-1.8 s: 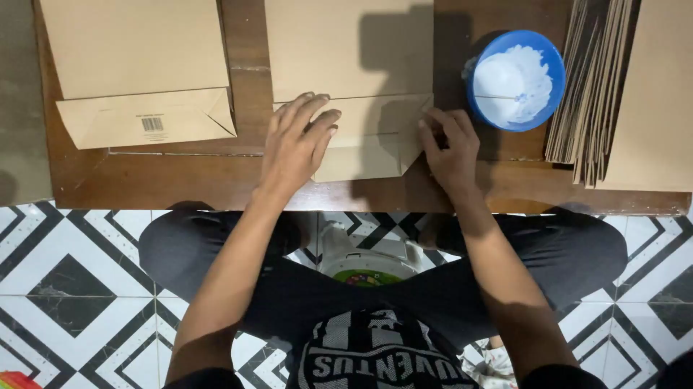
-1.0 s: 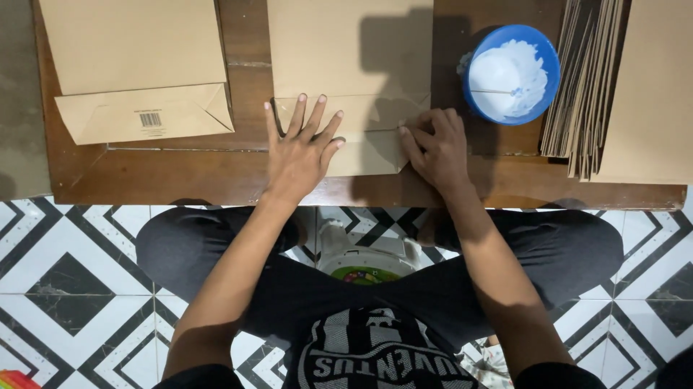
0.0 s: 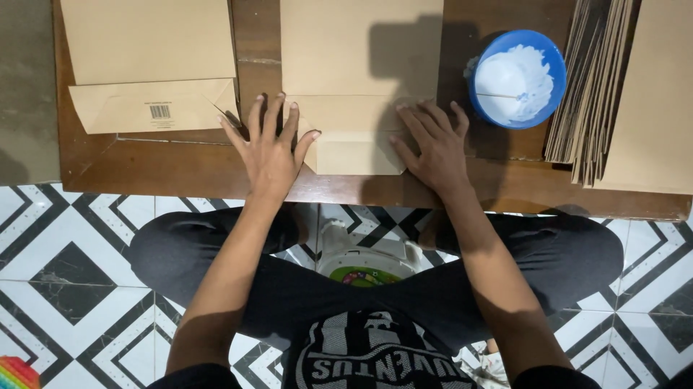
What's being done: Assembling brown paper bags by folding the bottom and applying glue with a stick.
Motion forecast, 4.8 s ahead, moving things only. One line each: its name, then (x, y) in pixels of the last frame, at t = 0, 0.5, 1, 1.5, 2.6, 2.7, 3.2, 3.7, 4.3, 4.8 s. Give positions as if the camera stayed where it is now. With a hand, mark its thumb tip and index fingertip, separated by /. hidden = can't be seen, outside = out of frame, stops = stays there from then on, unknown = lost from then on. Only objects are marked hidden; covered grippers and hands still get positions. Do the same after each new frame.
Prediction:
brown paper bag: (361, 84) (360, 85) (358, 83) (357, 82) (359, 83) (355, 81) (359, 61) (359, 61) (359, 59) (365, 55)
thin wooden glue stick: (498, 95) (498, 95) (498, 95) (498, 95) (498, 95) (498, 95) (498, 95) (491, 102) (559, 80) (524, 90)
left hand: (318, 130)/(299, 109) (321, 133)/(288, 103) (321, 136)/(312, 123) (321, 135)/(318, 125) (325, 133)/(321, 117) (321, 131)/(321, 121) (331, 144)/(334, 109) (323, 140)/(331, 107) (319, 152)/(326, 108) (326, 146)/(331, 100)
right hand: (389, 137)/(398, 107) (391, 137)/(398, 110) (389, 136)/(396, 108) (400, 130)/(412, 107) (402, 134)/(407, 126) (415, 136)/(418, 128) (513, 109)/(516, 97) (486, 107)/(478, 97) (572, 73)/(582, 69) (533, 92)/(535, 81)

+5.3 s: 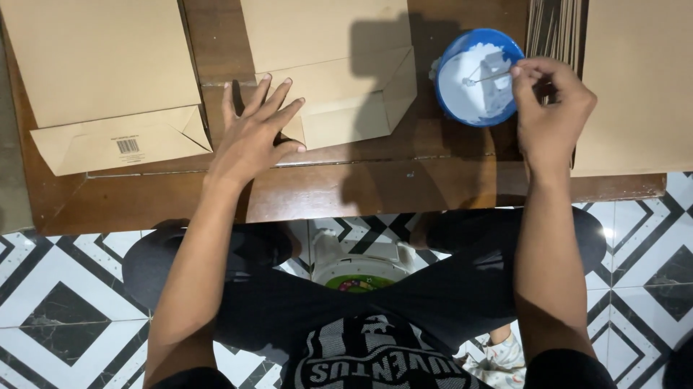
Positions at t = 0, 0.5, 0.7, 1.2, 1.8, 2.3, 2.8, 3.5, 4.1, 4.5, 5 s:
thin wooden glue stick: (492, 77) (489, 77) (502, 72) (505, 69) (556, 46) (555, 49) (478, 98) (374, 146) (374, 152) (348, 162) (378, 151)
right hand: (517, 73)/(519, 65) (520, 77)/(519, 67) (542, 70)/(543, 62) (557, 65)/(557, 61) (597, 69)/(590, 60) (596, 68)/(592, 61) (515, 108)/(509, 109) (404, 155)/(405, 152) (389, 174)/(392, 178) (364, 184)/(368, 184) (387, 178)/(389, 186)

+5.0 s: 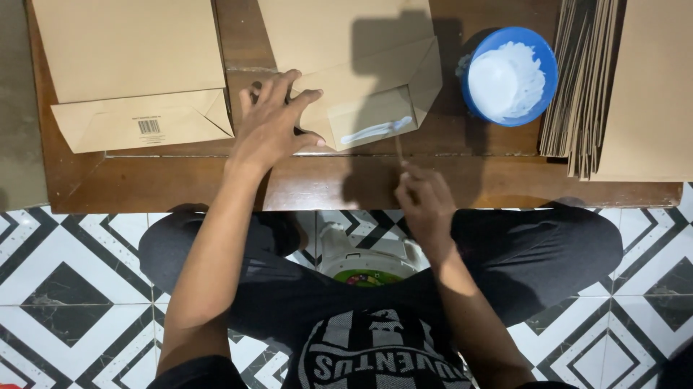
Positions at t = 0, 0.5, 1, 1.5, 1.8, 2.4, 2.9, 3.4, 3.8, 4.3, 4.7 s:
brown paper bag: (352, 62) (352, 61) (353, 60) (354, 61) (354, 60) (354, 60) (353, 60) (351, 59) (350, 59) (332, 66) (319, 71)
thin wooden glue stick: (398, 147) (373, 154) (360, 164) (399, 148) (403, 148) (417, 144) (362, 161) (424, 140) (407, 147) (433, 119) (405, 135)
left hand: (318, 145)/(318, 97) (320, 143)/(318, 90) (325, 144)/(318, 91) (325, 142)/(319, 92) (325, 144)/(319, 92) (322, 147)/(321, 90) (322, 147)/(319, 92) (315, 145)/(317, 101) (315, 143)/(316, 99) (295, 150)/(293, 103) (307, 114)/(309, 79)
right hand: (405, 176)/(406, 184) (390, 181)/(393, 188) (369, 194)/(374, 196) (413, 179)/(418, 182) (410, 182)/(415, 184) (429, 173)/(435, 179) (374, 192)/(380, 192) (437, 162)/(436, 170) (424, 172)/(425, 180) (460, 135)/(465, 139) (435, 151)/(441, 141)

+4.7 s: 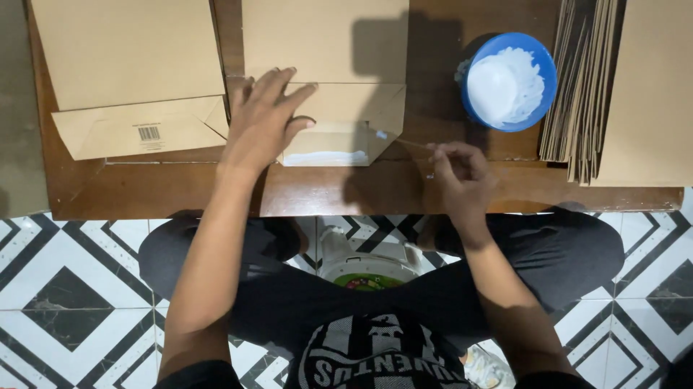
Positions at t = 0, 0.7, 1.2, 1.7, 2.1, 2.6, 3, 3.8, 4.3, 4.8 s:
thin wooden glue stick: (407, 142) (387, 157) (398, 145) (398, 148) (388, 155) (387, 146) (402, 143) (520, 105) (531, 102) (538, 99)
left hand: (312, 120)/(314, 86) (316, 119)/(315, 98) (317, 119)/(316, 100) (317, 119)/(316, 99) (316, 120)/(317, 100) (317, 118)/(316, 98) (318, 117)/(316, 97) (313, 122)/(314, 95) (312, 118)/(313, 91) (284, 93)/(298, 68)
right hand: (436, 158)/(442, 149) (406, 173)/(400, 164) (422, 156)/(423, 145) (427, 157)/(427, 146) (407, 162)/(405, 154) (408, 157)/(408, 149) (431, 152)/(430, 145) (543, 123)/(543, 114) (566, 119)/(571, 110) (589, 124)/(589, 115)

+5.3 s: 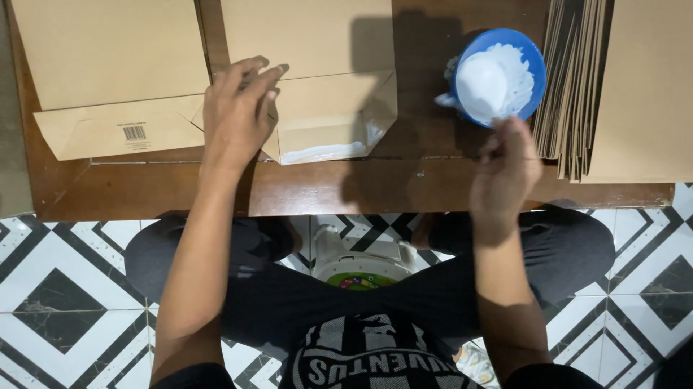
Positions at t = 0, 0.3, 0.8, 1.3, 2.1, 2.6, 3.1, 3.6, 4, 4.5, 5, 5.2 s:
brown paper bag: (311, 76) (313, 74) (315, 74) (316, 75) (314, 74) (315, 74) (311, 74) (312, 75) (311, 76) (307, 68) (320, 55) (321, 55)
thin wooden glue stick: (471, 110) (406, 136) (418, 128) (408, 134) (404, 131) (391, 150) (389, 129) (381, 147) (373, 152) (512, 83) stops
left hand: (270, 91)/(281, 70) (288, 107)/(292, 77) (285, 110)/(288, 82) (286, 110)/(287, 84) (288, 112)/(285, 79) (293, 115)/(284, 78) (293, 115)/(295, 85) (294, 114)/(297, 89) (296, 113)/(296, 88) (312, 106)/(304, 84) (316, 153)/(320, 106) (306, 164)/(319, 110)
right hand: (513, 127)/(507, 122) (445, 146)/(438, 138) (450, 141)/(448, 131) (433, 148)/(432, 137) (429, 145)/(425, 135) (415, 156)/(415, 147) (413, 140)/(413, 129) (406, 155)/(404, 145) (397, 163)/(395, 154) (555, 90)/(553, 82) (533, 86)/(530, 74) (536, 92)/(533, 80)

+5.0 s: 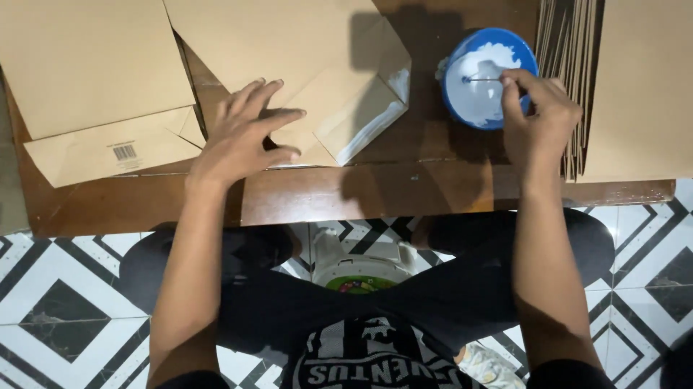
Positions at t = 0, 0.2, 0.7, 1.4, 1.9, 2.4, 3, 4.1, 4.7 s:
brown paper bag: (298, 67) (299, 67) (305, 65) (308, 67) stops
thin wooden glue stick: (485, 79) (487, 83) (515, 73) (520, 67) (567, 47) (368, 139) (354, 145) stops
left hand: (301, 163)/(302, 116) (293, 175)/(302, 120) (301, 167)/(311, 118) (306, 153)/(313, 116) (309, 153)/(316, 115) (310, 154)/(318, 115) (310, 155)/(317, 116) (309, 152)/(306, 98) (309, 152)/(308, 100)
right hand: (513, 84)/(508, 72) (517, 90)/(512, 78) (549, 83)/(550, 68) (559, 70)/(558, 63) (620, 65)/(614, 56) (404, 142)/(399, 131) (377, 154)/(372, 144) (374, 159)/(366, 147) (372, 157)/(364, 143)

